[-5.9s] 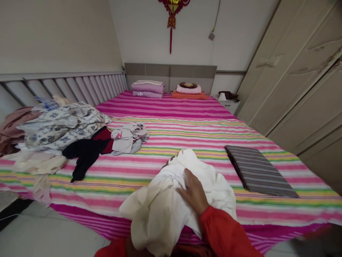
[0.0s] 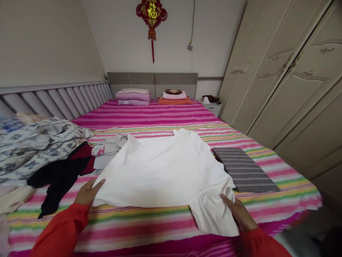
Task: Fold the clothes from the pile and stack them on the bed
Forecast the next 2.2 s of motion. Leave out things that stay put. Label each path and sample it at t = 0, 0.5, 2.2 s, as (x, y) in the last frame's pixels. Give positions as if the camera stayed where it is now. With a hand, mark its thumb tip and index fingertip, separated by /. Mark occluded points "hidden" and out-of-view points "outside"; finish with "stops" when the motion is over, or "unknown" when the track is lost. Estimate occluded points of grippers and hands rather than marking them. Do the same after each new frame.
white T-shirt: (166, 173) (162, 183) (166, 179)
right hand: (218, 196)/(216, 196) (226, 201)/(230, 211) (200, 174)/(201, 169)

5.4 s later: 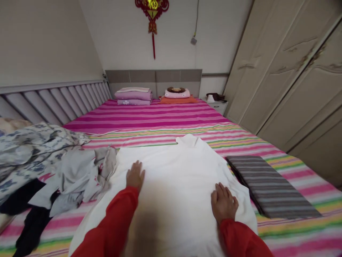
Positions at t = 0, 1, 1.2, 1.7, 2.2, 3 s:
left hand: (144, 172)/(143, 165) (145, 173)/(143, 166) (145, 174)/(143, 167) (146, 174)/(144, 167) (165, 163)/(166, 156) (144, 164)/(142, 157)
right hand: (215, 191)/(215, 184) (192, 158)/(193, 152) (174, 167)/(171, 159) (181, 163)/(182, 155) stops

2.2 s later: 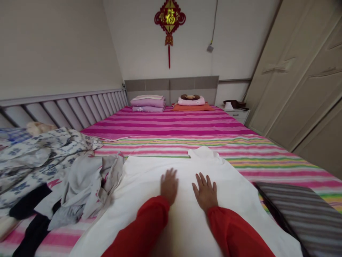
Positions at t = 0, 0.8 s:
left hand: (175, 179)/(176, 171) (151, 177)/(150, 169)

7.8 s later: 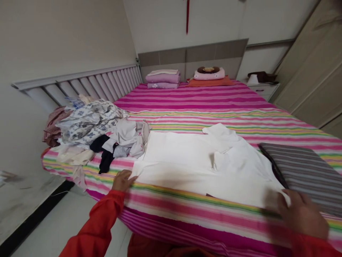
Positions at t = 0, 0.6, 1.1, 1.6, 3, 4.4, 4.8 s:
white T-shirt: (200, 166) (200, 165) (201, 165) (198, 164) (193, 163) stops
left hand: (137, 176)/(134, 177) (139, 182)/(142, 181) unknown
right hand: (277, 193)/(277, 190) (240, 174)/(238, 173) (240, 175)/(239, 173) (240, 175)/(239, 173) (218, 154)/(215, 152) (234, 176)/(232, 166) (232, 172)/(230, 164)

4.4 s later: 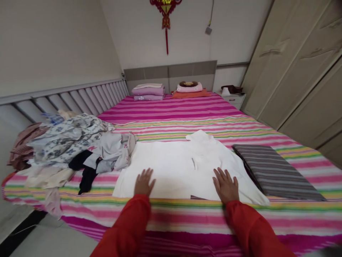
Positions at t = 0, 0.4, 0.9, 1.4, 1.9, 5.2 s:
white T-shirt: (182, 170) (182, 170) (182, 170) (175, 169) (176, 168) (191, 170)
left hand: (152, 179)/(152, 170) (155, 166)/(150, 160) stops
right hand: (215, 177)/(213, 169) (214, 174)/(212, 166) (205, 145)/(203, 140) (193, 140)/(190, 133) (206, 144)/(204, 144) unknown

